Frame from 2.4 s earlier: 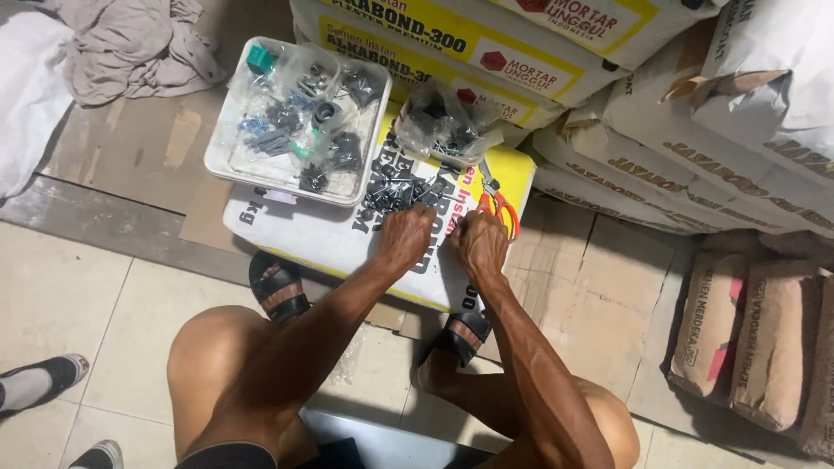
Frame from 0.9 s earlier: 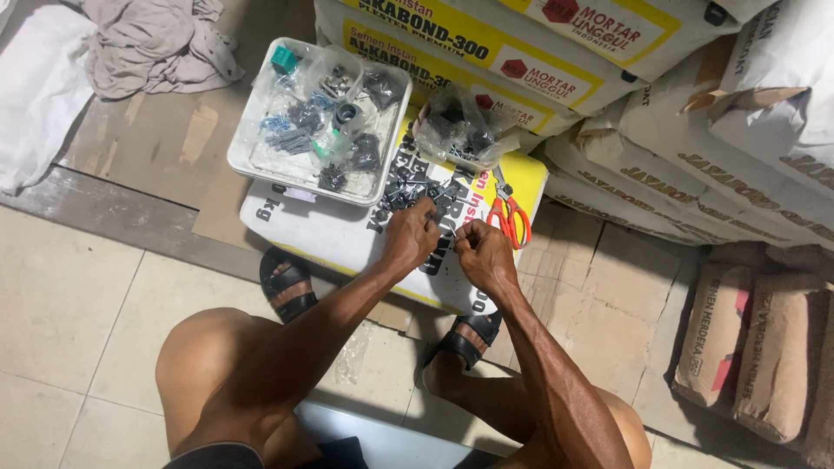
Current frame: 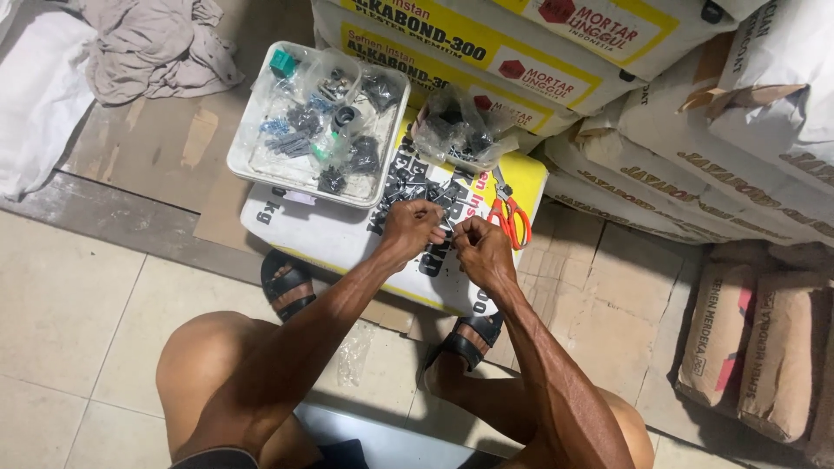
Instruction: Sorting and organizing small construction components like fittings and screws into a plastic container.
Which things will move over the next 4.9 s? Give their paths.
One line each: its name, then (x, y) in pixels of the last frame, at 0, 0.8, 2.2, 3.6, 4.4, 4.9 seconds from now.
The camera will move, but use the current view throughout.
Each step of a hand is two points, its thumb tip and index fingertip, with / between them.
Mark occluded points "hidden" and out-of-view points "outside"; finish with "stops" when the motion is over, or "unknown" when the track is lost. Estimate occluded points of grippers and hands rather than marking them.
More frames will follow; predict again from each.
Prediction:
small black fitting: hidden hidden hidden (453, 226) (459, 212) (462, 208)
left hand: (438, 213)/(444, 212) (446, 218)/(449, 214) (410, 192)/(409, 197) (447, 228)/(452, 215) (449, 218)/(456, 208) (454, 208)/(464, 206)
right hand: (460, 240)/(451, 238) (462, 237)/(456, 236) (424, 210)/(420, 199) (486, 239)/(479, 236) (470, 232)/(466, 234) (469, 218)/(463, 215)

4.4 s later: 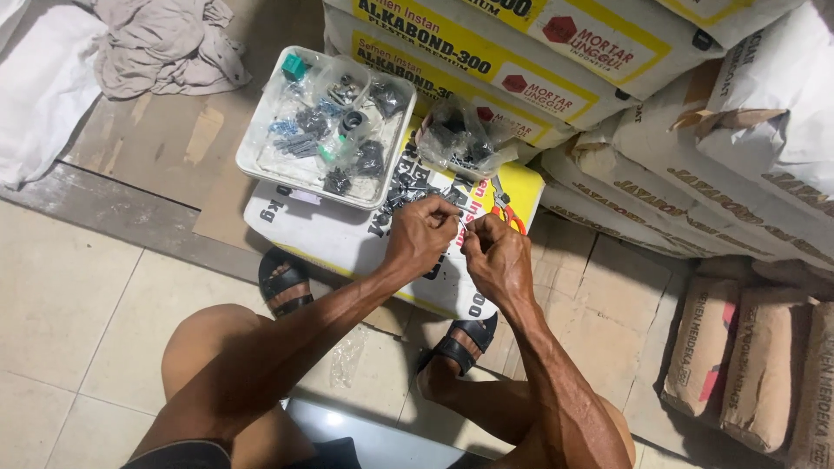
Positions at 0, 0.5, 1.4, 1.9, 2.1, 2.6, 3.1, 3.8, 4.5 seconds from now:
small black fitting: (461, 216) (466, 212) (428, 202) hidden hidden hidden hidden hidden hidden
left hand: (452, 221)/(458, 212) (458, 212)/(467, 210) (425, 210)/(424, 210) (413, 226)/(414, 227) (419, 240)/(419, 241) (436, 240)/(439, 243) (432, 242)/(437, 243) (456, 219)/(457, 210) (461, 219)/(462, 211)
right hand: (472, 236)/(468, 237) (472, 221)/(467, 218) (427, 211)/(429, 204) (475, 222)/(479, 218) (487, 224)/(483, 228) (488, 223)/(487, 230) (476, 235)/(480, 240) (486, 233)/(479, 238) (476, 239)/(471, 243)

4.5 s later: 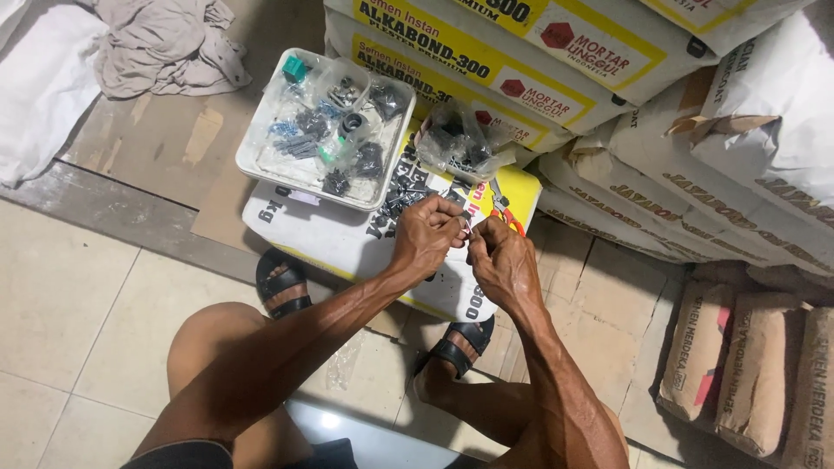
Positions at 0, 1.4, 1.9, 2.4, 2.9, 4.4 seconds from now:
left hand: (460, 221)/(462, 212) (423, 187)/(431, 190) (421, 216)/(421, 223) (429, 240)/(433, 240) (427, 244)/(429, 244) (454, 221)/(456, 214)
right hand: (475, 240)/(470, 244) (419, 214)/(425, 207) (467, 209)/(465, 207) (468, 217)/(465, 218) (489, 224)/(506, 211) (484, 225)/(483, 220)

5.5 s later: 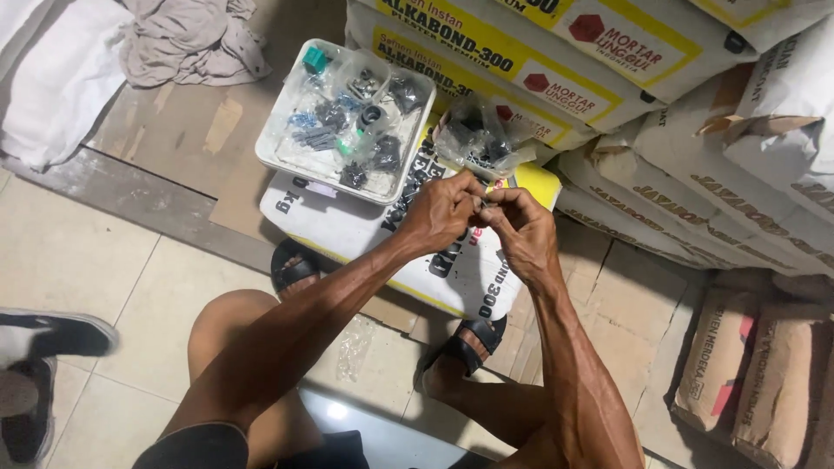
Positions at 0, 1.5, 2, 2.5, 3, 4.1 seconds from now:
small black fitting: hidden (458, 218) (497, 213) (502, 224) (496, 218) hidden
left hand: (470, 203)/(482, 202) (441, 209)/(452, 201) (466, 209)/(478, 215) (476, 219)/(491, 217) (494, 220)/(495, 210) (458, 219)/(456, 226)
right hand: (482, 212)/(486, 198) (466, 225)/(463, 216) (500, 221)/(498, 208) (506, 235)/(501, 222) (499, 223)/(502, 220) (492, 231)/(490, 226)

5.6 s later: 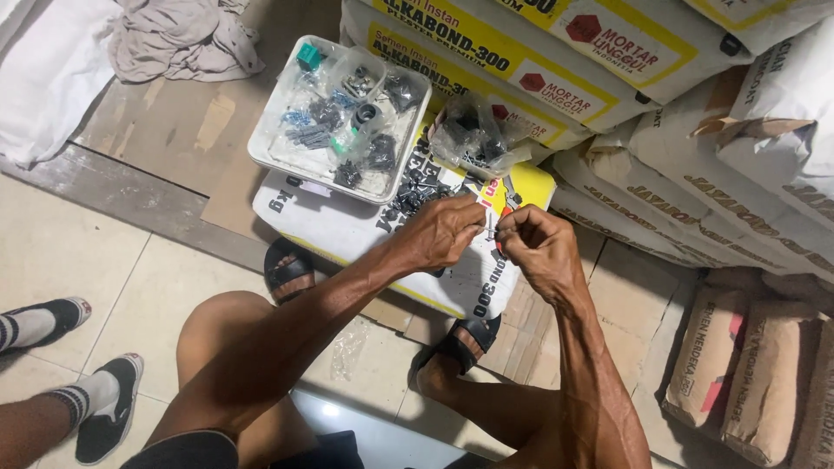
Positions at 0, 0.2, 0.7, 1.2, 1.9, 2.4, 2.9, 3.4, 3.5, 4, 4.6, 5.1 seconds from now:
left hand: (475, 222)/(478, 229) (477, 233)/(479, 237) (481, 215)/(485, 212) (476, 229)/(475, 233) (438, 252)/(433, 256) (432, 247)/(424, 250) (437, 238)/(426, 241) (440, 220)/(434, 223) (453, 210)/(450, 209) (463, 207)/(466, 207) (449, 229)/(448, 234) (424, 263)/(417, 265)
right hand: (503, 238)/(498, 231) (492, 240)/(489, 230) (487, 230)/(490, 217) (495, 266)/(494, 257) (481, 235)/(482, 230) (446, 223)/(447, 218) (452, 215)/(453, 209) (465, 212)/(466, 206) (468, 211)/(474, 203) (472, 219)/(472, 210) (504, 236)/(509, 231) (470, 231)/(471, 226)

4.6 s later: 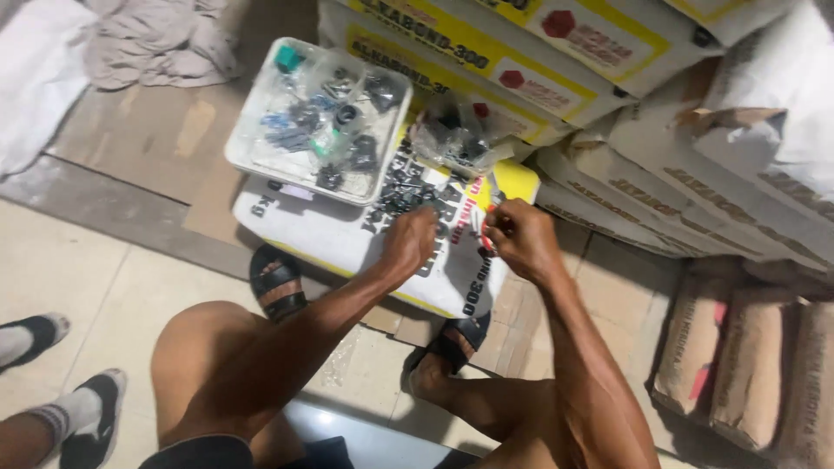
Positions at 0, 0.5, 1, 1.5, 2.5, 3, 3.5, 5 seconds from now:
left hand: (433, 228)/(432, 233) (409, 263)/(403, 265) (410, 267)/(407, 270) (436, 220)/(446, 211) (446, 203)/(450, 203) (453, 204)/(449, 207) (429, 225)/(428, 229) (426, 207)/(427, 205)
right hand: (487, 233)/(492, 227) (455, 229)/(455, 224) (430, 208)/(428, 198) (465, 220)/(462, 204) (463, 206)/(462, 197) (460, 224)/(460, 216) (481, 231)/(485, 224) (448, 203)/(449, 193)

